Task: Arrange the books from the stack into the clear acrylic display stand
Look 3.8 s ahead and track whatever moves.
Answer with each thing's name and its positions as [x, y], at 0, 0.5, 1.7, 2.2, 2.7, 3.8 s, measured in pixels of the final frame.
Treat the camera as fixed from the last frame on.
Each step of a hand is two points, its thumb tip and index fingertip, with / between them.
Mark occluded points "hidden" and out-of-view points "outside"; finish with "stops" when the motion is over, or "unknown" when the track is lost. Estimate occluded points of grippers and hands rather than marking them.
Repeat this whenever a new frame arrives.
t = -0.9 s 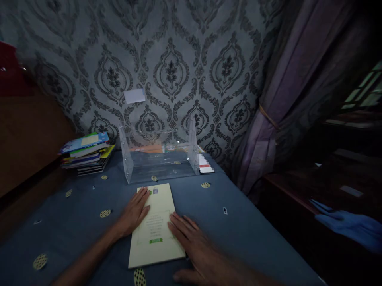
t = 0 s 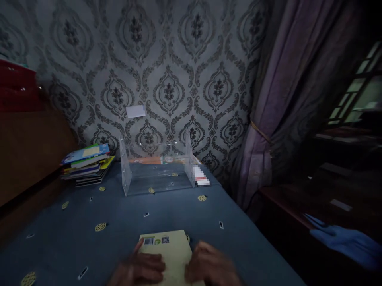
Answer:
cream and green paperback book: [166, 264] [160, 215] [175, 115] [173, 122] [174, 122] [177, 123]
left hand: [142, 280]/[156, 268] [144, 194]/[150, 192] [162, 93]/[171, 100] [161, 98]/[165, 107] [164, 107]/[168, 120] [153, 120]/[148, 118]
right hand: [185, 283]/[181, 272] [172, 187]/[168, 193] [188, 103]/[183, 107] [180, 104]/[180, 113] [184, 108]/[182, 121] [196, 118]/[192, 122]

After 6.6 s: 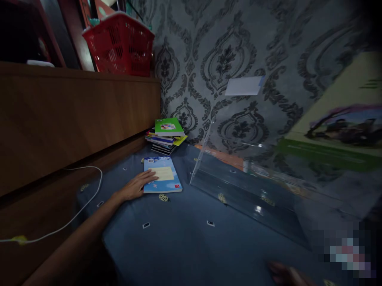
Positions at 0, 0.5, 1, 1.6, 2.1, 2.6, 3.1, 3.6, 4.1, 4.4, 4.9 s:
blue illustrated paperback book: [161, 174] [160, 178] [167, 218] outside outside stops
left hand: [149, 187]/[158, 178] [147, 192]/[158, 182] [145, 246]/[162, 225] outside [219, 242]/[230, 213] [216, 221]/[223, 213] [220, 236]/[229, 224] [221, 238]/[227, 222] [228, 237]/[229, 221] [246, 239]/[246, 229] [293, 262]/[298, 260]

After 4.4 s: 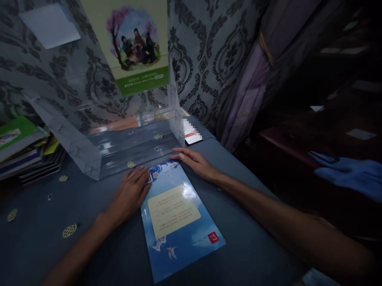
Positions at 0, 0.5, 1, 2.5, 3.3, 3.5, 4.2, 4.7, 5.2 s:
blue illustrated paperback book: [174, 212] [174, 212] [174, 212] [174, 212] [174, 212] [173, 214] [165, 200] [164, 197] [163, 195]
left hand: [150, 183]/[151, 172] [174, 167]/[177, 162] [176, 170]/[180, 164] [178, 180]/[181, 166] [182, 186]/[187, 174] [181, 186]/[187, 173] [174, 174]/[180, 164] [177, 184]/[184, 176] [183, 198]/[192, 191]
right hand: [178, 154]/[170, 150] [180, 152]/[172, 148] [179, 154]/[170, 153] [186, 191]/[177, 176] [197, 226]/[186, 195] [217, 275]/[185, 209] [197, 233]/[180, 203] [196, 233]/[182, 204] [202, 234]/[189, 215]

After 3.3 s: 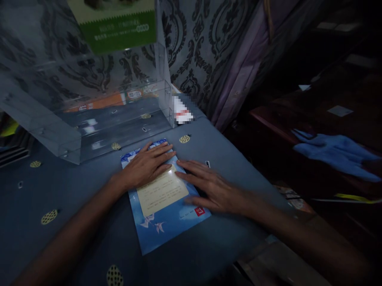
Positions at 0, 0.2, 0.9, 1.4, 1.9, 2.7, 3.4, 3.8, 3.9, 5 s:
blue illustrated paperback book: [161, 191] [162, 193] [153, 180] [152, 177] stops
left hand: [171, 166]/[176, 154] [170, 166]/[177, 153] [163, 154]/[169, 144] [166, 164]/[174, 156] [172, 177]/[181, 170] [181, 203]/[193, 196] [173, 220]/[185, 211] [164, 228]/[174, 216] [161, 231]/[170, 218] [139, 248]/[143, 235]
right hand: [185, 202]/[174, 174] [202, 241]/[174, 187] [185, 208]/[168, 182] [183, 208]/[171, 183] [189, 209]/[177, 193] [201, 214]/[192, 212] [201, 213]/[193, 213] [199, 217]/[189, 214] [195, 226]/[180, 220] [166, 232]/[149, 225]

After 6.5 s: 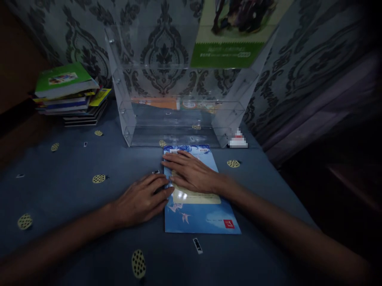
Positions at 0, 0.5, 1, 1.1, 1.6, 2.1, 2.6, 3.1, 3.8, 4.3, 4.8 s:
blue illustrated paperback book: [196, 187] [196, 187] [196, 187] [195, 189] [199, 229] outside outside [209, 194] [175, 201] [174, 192] [174, 192]
left hand: [167, 198]/[173, 190] [166, 198]/[173, 189] [166, 198]/[175, 188] [166, 198]/[176, 187] [161, 253]/[179, 229] outside outside [155, 196]/[170, 185] [151, 205]/[142, 202] [151, 181]/[142, 191] [156, 162]/[160, 156]
right hand: [169, 179]/[160, 164] [171, 165]/[163, 153] [203, 164]/[193, 152] [202, 165]/[193, 152] [204, 194]/[194, 175] [213, 246]/[200, 214] outside/[216, 244] [236, 223]/[226, 221] [187, 189]/[189, 176] [190, 188]/[189, 170] [164, 172]/[157, 161]

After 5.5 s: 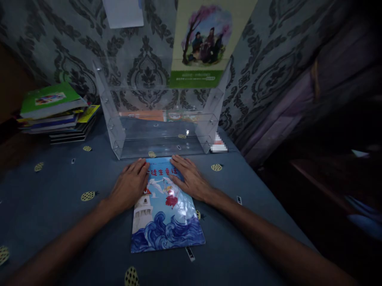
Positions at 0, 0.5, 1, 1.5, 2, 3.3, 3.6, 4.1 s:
blue illustrated paperback book: [165, 202] [165, 202] [165, 202] [165, 202] [165, 202] [165, 202] [151, 204] [138, 206]
left hand: [147, 174]/[150, 165] [169, 171]/[173, 162] [175, 172]/[186, 168] [179, 175]/[183, 167] [183, 179]/[185, 169] [184, 181]/[185, 169] [183, 184]/[183, 181] [179, 187]/[174, 177]
right hand: [169, 175]/[169, 161] [182, 157]/[173, 151] [182, 158]/[173, 153] [187, 177]/[178, 164] [189, 195]/[180, 183] [188, 212]/[182, 189] [178, 247]/[171, 221] [193, 169]/[187, 166]

